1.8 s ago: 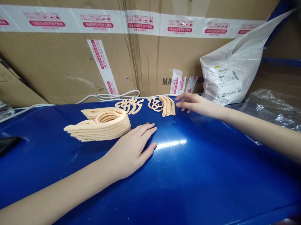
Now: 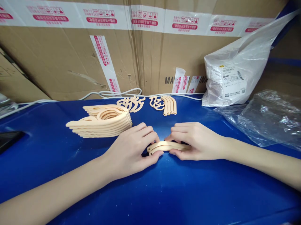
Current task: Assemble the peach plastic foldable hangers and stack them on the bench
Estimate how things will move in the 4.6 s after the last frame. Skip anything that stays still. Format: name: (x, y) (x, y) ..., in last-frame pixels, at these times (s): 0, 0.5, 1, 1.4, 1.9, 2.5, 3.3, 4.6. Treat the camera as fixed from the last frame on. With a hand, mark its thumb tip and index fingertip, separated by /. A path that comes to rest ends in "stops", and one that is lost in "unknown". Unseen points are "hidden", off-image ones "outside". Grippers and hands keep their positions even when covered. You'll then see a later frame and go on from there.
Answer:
peach curved hanger arm: (168, 148) (170, 154) (176, 154) stops
peach curved hanger arm: (167, 144) (169, 149) (173, 148) stops
peach hanger hook: hidden hidden hidden (154, 101) (152, 125) (152, 130) stops
left hand: (161, 150)/(157, 148) (161, 158)/(155, 153) (161, 156)/(151, 154) stops
right hand: (171, 151)/(170, 146) (170, 163)/(177, 153) (161, 103)/(162, 103) (159, 102)/(158, 101) (161, 129)/(159, 130) (157, 137)/(160, 136) (160, 121)/(157, 120) (134, 95)/(133, 99)

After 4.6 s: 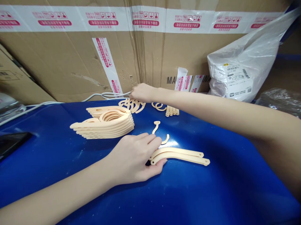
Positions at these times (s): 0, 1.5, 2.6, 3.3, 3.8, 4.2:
small peach hanger clip: hidden (141, 107) (182, 126) (180, 132) (180, 132) (178, 134)
small peach hanger clip: hidden (143, 110) (180, 135) (180, 135) (180, 135) (178, 137)
right hand: (136, 96)/(135, 99) (147, 100)/(144, 102) (189, 124)/(189, 122) (187, 130)/(185, 128) (187, 129)/(187, 127) (184, 138)/(179, 136)

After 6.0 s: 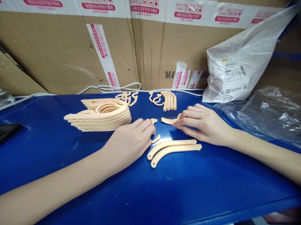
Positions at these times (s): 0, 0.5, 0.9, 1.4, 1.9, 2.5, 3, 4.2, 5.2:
peach hanger hook: (153, 128) (152, 125) (155, 124) (153, 123) (152, 123) (153, 123) (153, 123) (153, 121) (164, 131)
small peach hanger clip: (174, 122) (174, 122) (180, 129) (181, 128) (184, 130) (182, 132) (182, 120) (175, 122) (172, 121)
left hand: (150, 132)/(150, 135) (150, 134)/(145, 138) (150, 133)/(150, 129) (149, 130)/(145, 131) (146, 128)/(142, 131) (147, 126)/(140, 133) (146, 126)/(139, 132) (143, 127)/(140, 128) (153, 150)/(152, 148)
right hand: (180, 127)/(175, 127) (180, 127)/(175, 127) (178, 131)/(169, 117) (189, 122)/(184, 117) (186, 121)/(187, 118) (191, 123)/(189, 124) (192, 120)/(193, 118) (182, 119)/(180, 116) (175, 135)/(174, 143)

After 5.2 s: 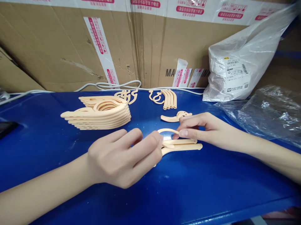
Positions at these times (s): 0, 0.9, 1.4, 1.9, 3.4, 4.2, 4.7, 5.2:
peach curved hanger arm: (175, 148) (182, 152) (141, 143) (151, 134) (164, 137) (164, 138) (162, 133) (164, 134)
peach hanger hook: (166, 130) (185, 111) (181, 115) (181, 116) (182, 112) stops
left hand: (154, 149)/(153, 147) (164, 143)/(159, 141) (155, 119)/(162, 126) (160, 136)/(148, 142) (162, 143)/(164, 137) (164, 143)/(164, 135) (158, 140)/(163, 135) (158, 141)/(165, 135)
right hand: (177, 134)/(175, 142) (176, 125)/(173, 127) (175, 129)/(165, 117) (176, 130)/(167, 116) (178, 122)/(171, 110) (177, 125)/(175, 109) (179, 122)/(173, 104) (181, 120)/(175, 105)

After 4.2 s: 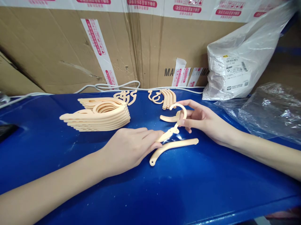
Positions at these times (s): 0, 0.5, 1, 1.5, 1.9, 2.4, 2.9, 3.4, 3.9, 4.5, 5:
peach curved hanger arm: (163, 138) (160, 134) (162, 135) (164, 135) (167, 136) (167, 136) (167, 137) (166, 137) (166, 137) (160, 137) (143, 148)
peach hanger hook: (183, 111) (180, 112) (181, 110) (181, 111) (180, 113) (180, 113) (182, 113) (183, 110) (184, 110) (183, 110) (166, 112)
left hand: (162, 144)/(162, 136) (156, 141)/(161, 135) (156, 142)/(163, 136) (158, 143)/(165, 135) (156, 143)/(166, 132) (155, 140)/(165, 131) (157, 141)/(166, 133) (161, 143)/(166, 133) (159, 143)/(165, 134) (162, 138)/(164, 134) (161, 134)/(162, 140)
right hand: (175, 125)/(173, 109) (177, 122)/(171, 104) (179, 120)/(173, 104) (179, 121)/(174, 105) (178, 123)/(170, 107) (178, 124)/(170, 108) (178, 123)/(170, 105) (181, 117)/(172, 102) (180, 117)/(171, 103) (177, 122)/(176, 114) (172, 139)/(169, 134)

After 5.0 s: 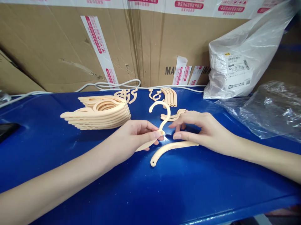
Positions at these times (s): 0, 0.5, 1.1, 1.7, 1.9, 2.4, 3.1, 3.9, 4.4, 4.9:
peach curved hanger arm: (143, 146) (137, 146) (136, 148) (135, 149) (136, 149) (136, 150) (135, 150) (132, 147) (149, 147) (151, 149)
peach curved hanger arm: (173, 146) (171, 142) (180, 132) (177, 134) (177, 133) (176, 136) (178, 139) (181, 138) (182, 133) (180, 134)
peach hanger hook: (166, 110) (159, 112) (161, 112) (159, 114) (159, 113) (162, 114) (156, 112) (168, 117) (171, 124) (172, 124)
left hand: (161, 132)/(163, 138) (156, 130)/(160, 130) (163, 128)/(162, 133) (161, 126)/(159, 131) (161, 128)/(159, 131) (164, 131)/(163, 134) (162, 131)/(157, 133) (164, 139)/(158, 145) (171, 149)/(153, 150) (170, 151)/(153, 151)
right hand: (173, 137)/(170, 132) (174, 142)/(172, 143) (179, 137)/(171, 132) (179, 136)/(168, 129) (179, 134)/(169, 128) (178, 138)/(167, 130) (179, 142)/(167, 133) (179, 145)/(172, 134) (177, 147)/(173, 117) (177, 147)/(170, 119)

